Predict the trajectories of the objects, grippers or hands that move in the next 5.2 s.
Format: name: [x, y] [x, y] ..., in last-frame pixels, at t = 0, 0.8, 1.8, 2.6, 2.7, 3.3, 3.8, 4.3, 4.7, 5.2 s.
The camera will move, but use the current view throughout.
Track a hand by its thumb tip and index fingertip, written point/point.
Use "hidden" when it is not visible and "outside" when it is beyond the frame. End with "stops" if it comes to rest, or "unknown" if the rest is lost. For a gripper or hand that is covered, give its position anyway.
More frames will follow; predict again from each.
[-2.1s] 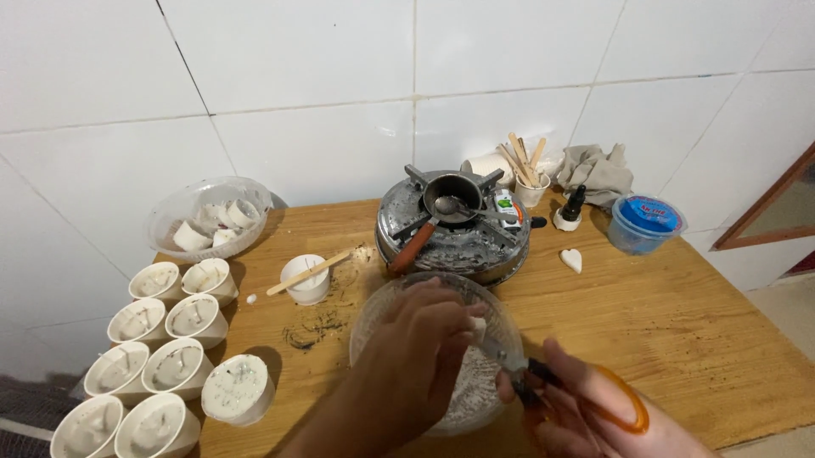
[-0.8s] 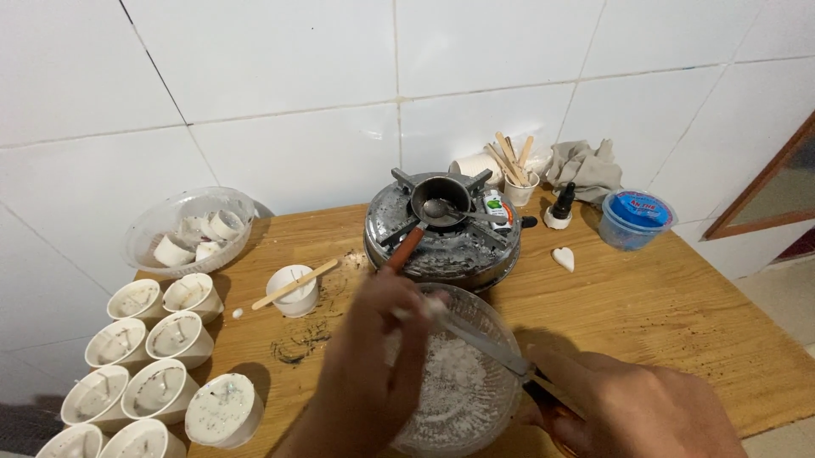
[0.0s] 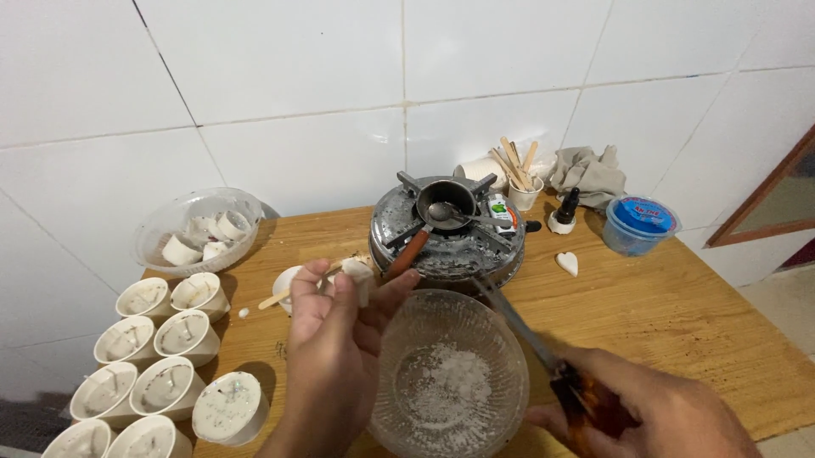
orange-handled scissors: [560, 371] [538, 339] [525, 362] [544, 366] [519, 394] [522, 370] [558, 354] [546, 347] [543, 342] [560, 320]
small white wax piece: [355, 275] [386, 297] [370, 313] [402, 326] [418, 347] [384, 304] [432, 372] [501, 455] [496, 440] [515, 442]
left hand: [343, 276]/[332, 271] [373, 295]/[376, 290] [354, 317]/[341, 309] [394, 328]/[387, 333] [406, 352]/[391, 365] [366, 299]/[361, 283] [431, 313]/[417, 257] [474, 449]/[493, 449] [472, 446]/[485, 447] [488, 429]/[516, 449]
right hand: [535, 426]/[543, 341] [561, 368]/[536, 324] [537, 396]/[510, 334] [537, 384]/[519, 331] [508, 415]/[547, 415] [533, 395]/[524, 356] [576, 379]/[543, 333] [548, 369]/[529, 330] [531, 364]/[519, 322] [560, 346]/[557, 326]

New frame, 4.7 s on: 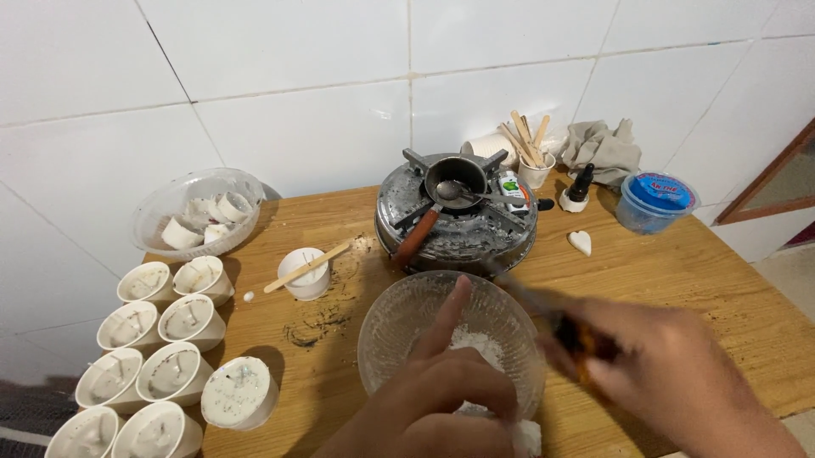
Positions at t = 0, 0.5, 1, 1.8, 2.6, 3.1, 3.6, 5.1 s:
orange-handled scissors: [560, 326] [577, 303] [574, 333] [552, 358] [490, 277] [535, 334] [523, 326] [476, 339]
small white wax piece: [527, 438] [541, 435] [367, 299] [371, 284] [350, 234] [357, 278] [369, 288] [360, 292]
left hand: [502, 444]/[515, 444] [512, 421]/[542, 442] [348, 305]/[333, 275] [360, 276]/[357, 253] [346, 250]/[314, 225] [358, 287]/[321, 259] [366, 298]/[338, 278] [353, 301]/[342, 271]
right hand: [548, 348]/[535, 305] [577, 329]/[574, 309] [556, 360]/[554, 325] [546, 377]/[538, 336] [477, 314]/[482, 291] [524, 348]/[516, 322] [524, 366]/[508, 349] [460, 382]/[465, 355]

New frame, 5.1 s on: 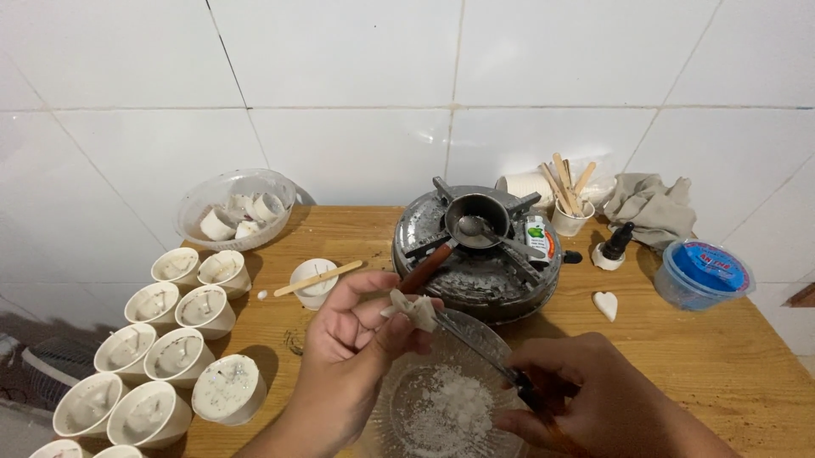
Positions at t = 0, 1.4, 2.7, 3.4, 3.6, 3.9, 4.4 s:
orange-handled scissors: [517, 379] [496, 381] [501, 391] stops
small white wax piece: [413, 309] [398, 309] [401, 322] stops
left hand: [406, 317]/[399, 285] [391, 322]/[373, 262] [396, 333]/[377, 277] [400, 331]/[382, 280] stops
right hand: [494, 420]/[503, 393] [480, 402]/[485, 384] [486, 404]/[521, 413] [486, 412]/[513, 413] [489, 409]/[524, 416] [485, 437]/[474, 392] [487, 416]/[509, 415]

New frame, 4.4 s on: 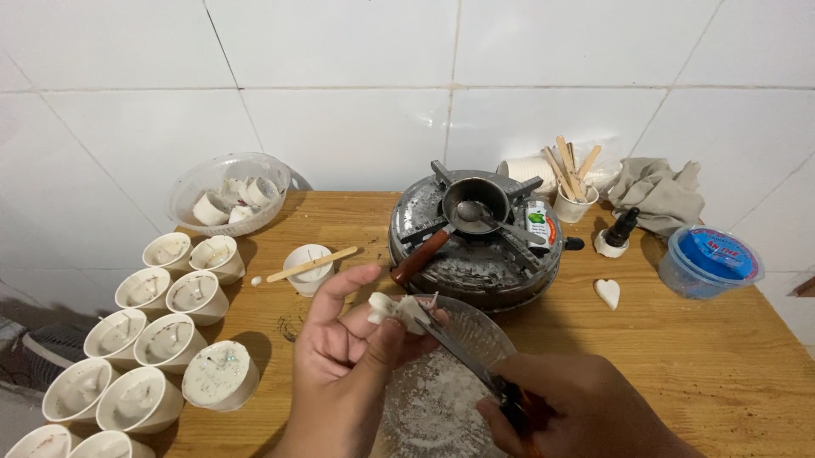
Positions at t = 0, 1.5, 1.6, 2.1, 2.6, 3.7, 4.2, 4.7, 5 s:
right hand: [485, 407]/[508, 406] [485, 408]/[503, 400] [487, 422]/[514, 412] [492, 406]/[495, 392] [486, 420]/[502, 405] [494, 415]/[506, 403] [495, 402]/[526, 406] [499, 414]/[504, 404] [498, 405]/[520, 409]

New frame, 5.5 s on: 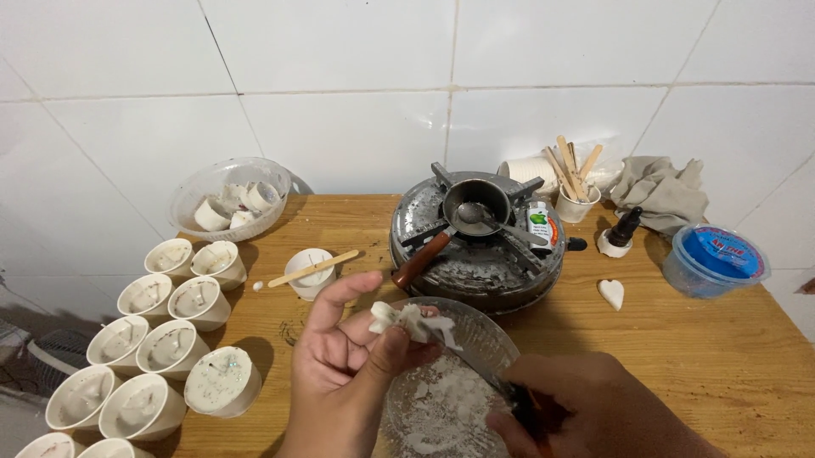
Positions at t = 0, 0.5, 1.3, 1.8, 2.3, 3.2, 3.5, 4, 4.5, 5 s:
right hand: [497, 422]/[526, 419] [497, 409]/[527, 415] [500, 410]/[511, 407] [503, 426]/[491, 402] [506, 412]/[520, 415] [500, 418]/[502, 415] [499, 408]/[530, 412] [502, 415]/[479, 393] [498, 427]/[493, 415] [496, 412]/[467, 389]

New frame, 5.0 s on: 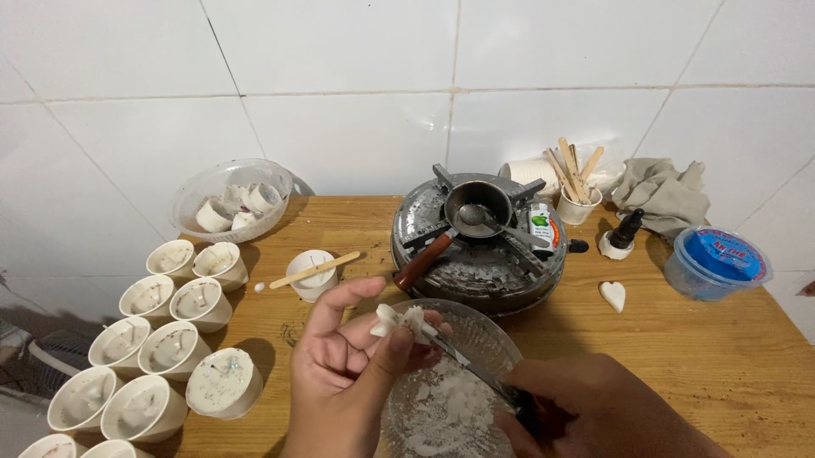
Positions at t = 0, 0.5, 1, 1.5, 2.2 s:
right hand: [497, 413]/[468, 390] [498, 431]/[509, 425] [502, 419]/[516, 413] [500, 434]/[504, 418] [494, 435]/[501, 414]

